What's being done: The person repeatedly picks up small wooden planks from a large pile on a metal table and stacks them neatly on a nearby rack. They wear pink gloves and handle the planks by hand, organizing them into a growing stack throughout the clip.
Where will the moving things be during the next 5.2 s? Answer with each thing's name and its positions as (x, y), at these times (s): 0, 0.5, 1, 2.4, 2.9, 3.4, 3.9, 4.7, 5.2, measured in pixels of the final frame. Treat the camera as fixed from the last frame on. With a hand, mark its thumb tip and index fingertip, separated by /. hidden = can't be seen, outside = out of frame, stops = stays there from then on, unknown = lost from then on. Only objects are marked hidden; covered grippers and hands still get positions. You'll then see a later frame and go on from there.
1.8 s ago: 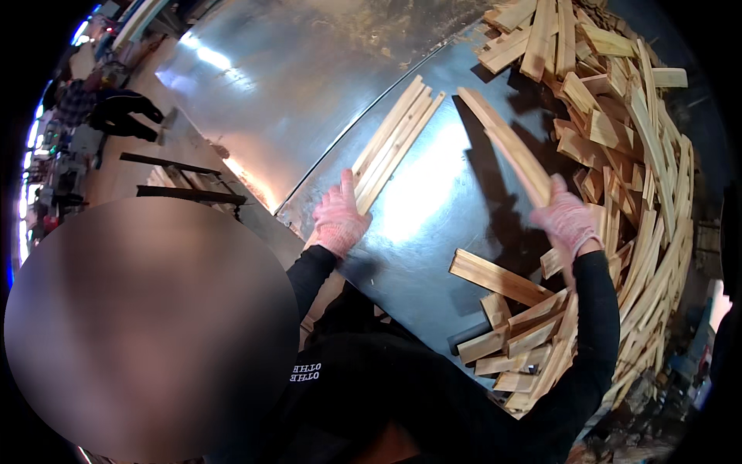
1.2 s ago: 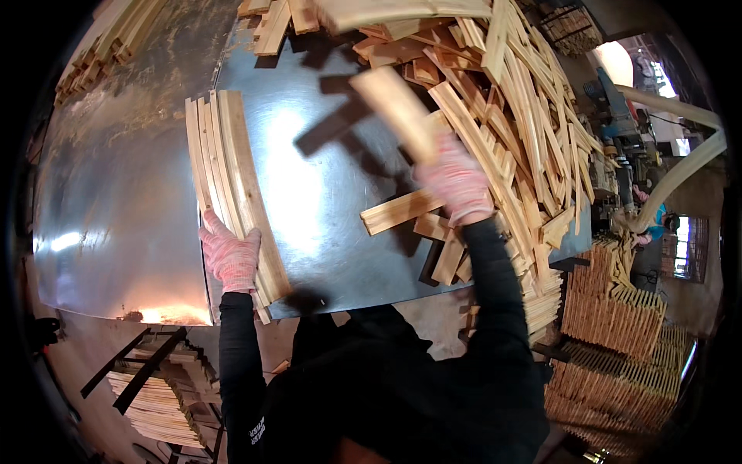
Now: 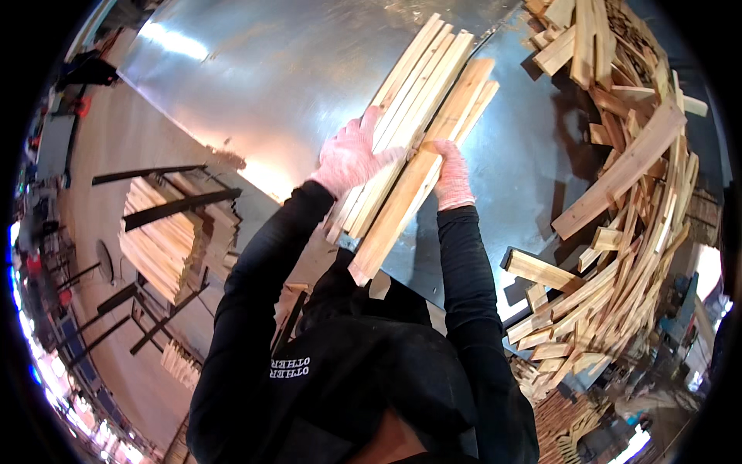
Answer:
bundle of pale wooden planks: (392, 125) (368, 106) (351, 106) (137, 267) (137, 259) hidden hidden hidden hidden
bundle of knotty wooden planks: (425, 165) (445, 164) (442, 152) (379, 121) (357, 117) (272, 79) (263, 59) (240, 68) (240, 68)
bundle of light wooden planks: hidden hidden hidden hidden hidden hidden hidden (572, 126) (523, 189)
wide wooden plank: (626, 172) (626, 172) (626, 172) (626, 172) (626, 172) (626, 172) (626, 172) (626, 172) (657, 158)
left hand: (402, 163)/(375, 112) (350, 163)/(329, 107) (331, 163)/(306, 112) (163, 273)/(152, 278) (180, 228)/(177, 224) (267, 133)/(239, 92) (255, 125)/(229, 84) (470, 177)/(472, 145) (518, 211)/(521, 198)
right hand: (436, 141)/(428, 137) (474, 133)/(476, 147) (419, 123)/(471, 115) (358, 111)/(409, 116) (363, 120)/(379, 118) (288, 104)/(285, 104) (277, 112)/(297, 104) (566, 185)/(568, 177) (655, 170)/(674, 163)

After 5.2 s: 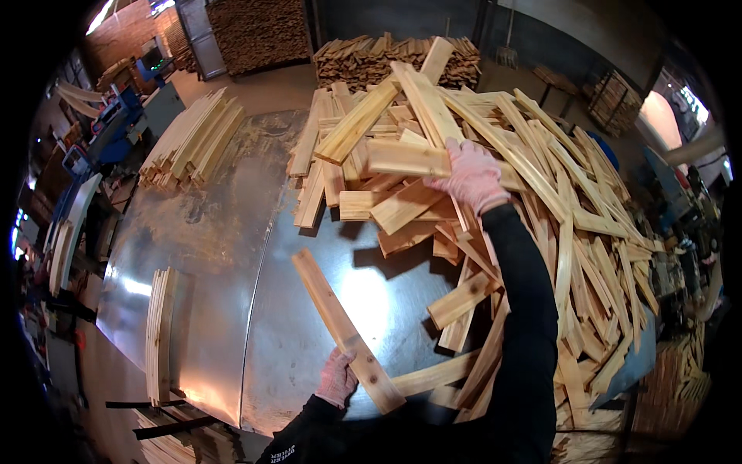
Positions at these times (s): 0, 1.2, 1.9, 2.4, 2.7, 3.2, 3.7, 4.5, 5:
bundle of light wooden planks: (345, 331) (336, 362) (331, 378) (336, 378) (333, 375) (342, 373) (235, 358) (273, 330) (255, 353)
small bunch of tan wooden planks: hidden hidden hidden hidden hidden hidden (478, 252) (386, 189) (298, 346)
single flat wooden plank: hidden hidden (540, 206) (532, 195) (481, 195) (390, 388) hidden hidden hidden
wide wooden plank: (446, 164) (358, 377) hidden hidden hidden hidden hidden hidden hidden
left hand: (350, 350)/(353, 337) (328, 369)/(336, 359) (326, 379)/(331, 372) (340, 382)/(343, 380) (341, 386)/(342, 383) (325, 380)/(341, 372) (237, 357)/(236, 349) (289, 362)/(255, 336) (238, 347)/(254, 340)
right hand: (425, 190)/(447, 148) (380, 387)/(379, 374) (437, 345)/(453, 313) (506, 222)/(505, 191) (481, 197)/(484, 168) (357, 389)/(366, 367) (479, 269)/(474, 225) (345, 166)/(379, 147) (296, 366)/(297, 349)

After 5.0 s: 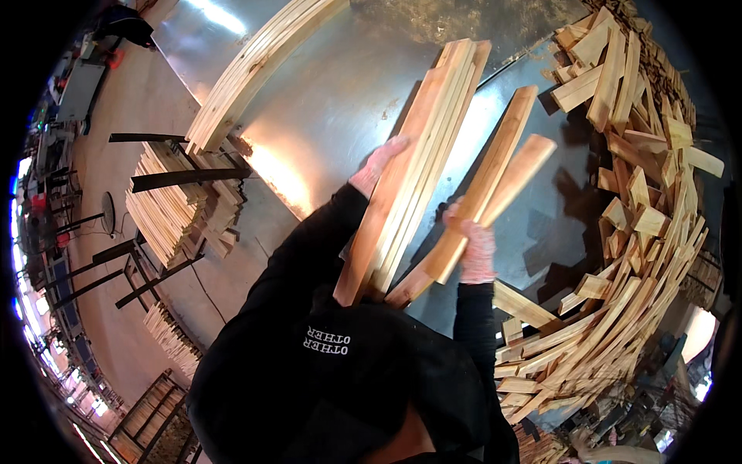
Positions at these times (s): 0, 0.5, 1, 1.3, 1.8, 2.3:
bundle of light wooden planks: (415, 165) (409, 179) (342, 105) (348, 101) (343, 113) (338, 114)
small bunch of tan wooden planks: (481, 203) (460, 197) (466, 198) (435, 166) (391, 128) (412, 159)
left hand: (401, 144)/(421, 149) (380, 186)/(404, 193) (328, 151)/(313, 107) (326, 156)/(305, 112) (312, 153)/(312, 129) (312, 165)/(304, 129)
right hand: (467, 223)/(470, 200) (438, 228)/(434, 220) (437, 223)/(449, 208) (407, 179)/(419, 170) (350, 134)/(400, 133) (396, 166)/(421, 158)

